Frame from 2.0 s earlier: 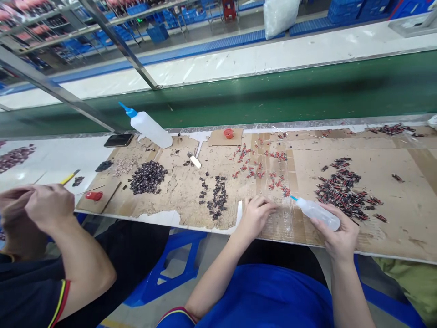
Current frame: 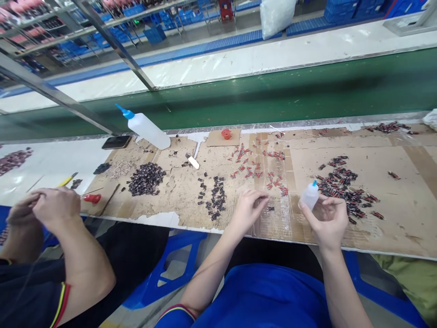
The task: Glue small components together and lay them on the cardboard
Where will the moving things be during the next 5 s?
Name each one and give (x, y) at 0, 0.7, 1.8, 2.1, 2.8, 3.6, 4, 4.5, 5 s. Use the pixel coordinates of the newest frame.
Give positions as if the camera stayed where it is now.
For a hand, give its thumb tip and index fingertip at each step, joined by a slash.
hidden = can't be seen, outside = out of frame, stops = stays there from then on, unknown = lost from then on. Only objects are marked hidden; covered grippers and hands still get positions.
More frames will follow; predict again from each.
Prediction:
small glue bottle with blue nozzle: (310, 196) (307, 203) (307, 203) (307, 203) (307, 203) (307, 203) (307, 203) (308, 204) (314, 207)
left hand: (269, 200)/(271, 199) (278, 199)/(280, 203) (273, 211)/(278, 212) (273, 213)/(279, 213) (271, 216)/(276, 216) (278, 168)/(279, 153) (283, 203)/(283, 178) (221, 177)/(225, 176) (254, 194)/(264, 192)
right hand: (301, 203)/(321, 204) (286, 220)/(293, 210) (277, 215)/(273, 212) (279, 216)/(275, 212) (276, 218)/(275, 209) (348, 200)/(351, 195) (330, 210)/(327, 203) (298, 208)/(307, 200) (304, 207)/(309, 203)

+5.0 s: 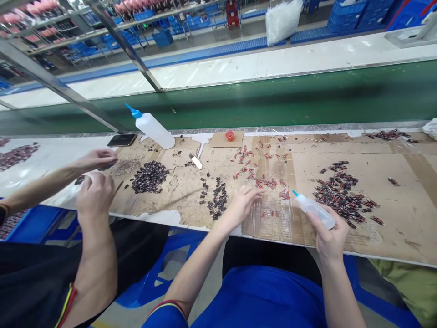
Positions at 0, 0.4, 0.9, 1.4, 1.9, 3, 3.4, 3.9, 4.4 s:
small glue bottle with blue nozzle: (314, 210) (308, 205) (295, 203) (294, 202) (296, 202) (303, 193) stops
small black plastic piece: hidden (270, 200) (268, 200) (268, 200) (269, 200) (269, 201) (270, 202) (272, 202) (276, 210)
left hand: (255, 195)/(265, 194) (268, 201)/(273, 200) (266, 203)/(270, 197) (265, 202)/(270, 198) (266, 203)/(269, 198) (266, 208)/(273, 210) (274, 210)/(279, 209) (266, 203)/(272, 203) (273, 208)/(277, 208)
right hand: (305, 210)/(309, 206) (307, 200)/(305, 203) (291, 197)/(289, 201) (291, 196)/(290, 202) (293, 197)/(292, 201) (293, 201)/(319, 186) (282, 212)/(280, 212) (281, 206)/(279, 206) (277, 209)/(276, 209)

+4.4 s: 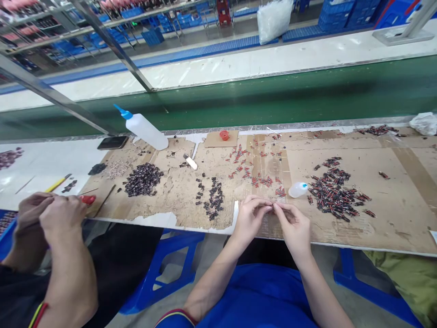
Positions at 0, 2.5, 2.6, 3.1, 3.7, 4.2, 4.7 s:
small glue bottle with blue nozzle: (298, 190) (305, 191) (302, 195) (287, 196) (286, 196) (293, 195) (307, 192)
left hand: (269, 206)/(273, 205) (258, 199)/(262, 200) (260, 200)/(264, 200) (259, 201)/(261, 196) (259, 201)/(261, 196) (259, 201)/(262, 197) (269, 213)/(270, 213)
right hand: (273, 207)/(272, 206) (294, 199)/(307, 194) (295, 198)/(305, 195) (281, 194)/(285, 199) (282, 193)/(284, 198) (291, 191)/(293, 194) (293, 194)/(320, 189)

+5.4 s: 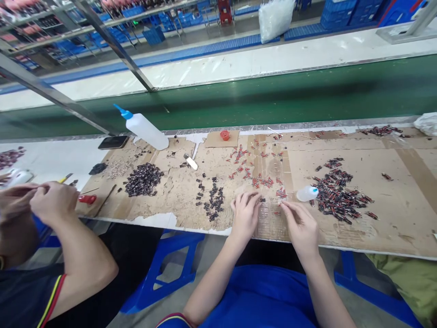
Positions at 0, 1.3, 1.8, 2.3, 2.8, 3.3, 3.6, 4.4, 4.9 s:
small glue bottle with blue nozzle: (307, 193) (307, 193) (307, 193) (307, 195) (316, 198) (309, 203) (299, 202) stops
small black plastic piece: (263, 200) (269, 207) hidden hidden hidden hidden hidden hidden hidden
small black plastic piece: hidden hidden hidden hidden (249, 196) (273, 203) stops
left hand: (259, 203)/(263, 196) (269, 210)/(273, 210) (247, 200)/(248, 187) (216, 179)/(221, 180) (244, 192)/(250, 194) (270, 206)/(273, 205) (266, 206)/(270, 200) stops
right hand: (283, 207)/(278, 204) (273, 210)/(271, 205) (326, 204)/(335, 194) (299, 196)/(310, 196) (307, 202)/(315, 195) (307, 200)/(308, 202) (295, 199)/(296, 202) stops

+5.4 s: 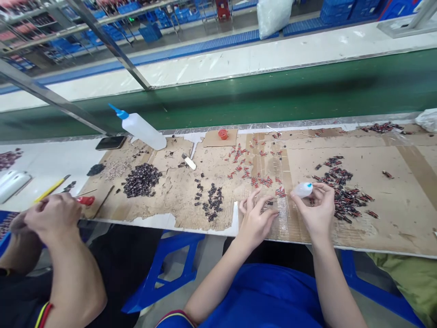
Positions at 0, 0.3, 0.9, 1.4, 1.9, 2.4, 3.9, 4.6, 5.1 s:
small glue bottle with blue nozzle: (302, 190) (299, 190) (299, 190) (299, 190) (299, 190) (299, 190) (295, 203) stops
small black plastic piece: (270, 202) (270, 202) (270, 202) (274, 206) (273, 209) (281, 213) (377, 168) stops
left hand: (273, 213)/(276, 215) (270, 210)/(275, 212) (265, 204)/(271, 202) (269, 206)/(275, 205) (270, 210)/(274, 209) (280, 216)/(284, 214) (263, 209)/(265, 208) stops
right hand: (290, 192)/(312, 186) (289, 207)/(311, 195) (280, 207)/(280, 203) (276, 207)/(275, 205) (274, 211)/(273, 208) (285, 217)/(281, 215) (290, 201)/(291, 201) stops

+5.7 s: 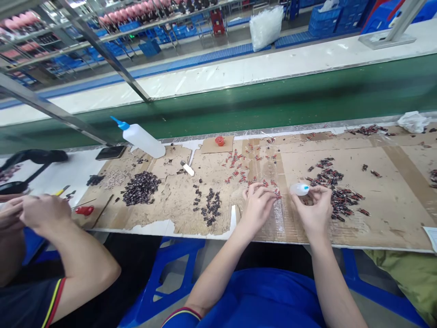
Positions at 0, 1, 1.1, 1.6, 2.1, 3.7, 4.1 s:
small red component: (278, 194) (273, 194) (273, 194) (269, 204) (268, 207) hidden hidden
left hand: (274, 198)/(277, 199) (260, 209)/(262, 207) (259, 209)/(263, 208) (263, 208)/(267, 205) (265, 209)/(269, 208) (217, 194)/(210, 183) (248, 208)/(246, 188)
right hand: (290, 191)/(309, 189) (278, 197)/(272, 196) (279, 198)/(273, 196) (268, 207)/(268, 205) (267, 209)/(268, 207) unknown

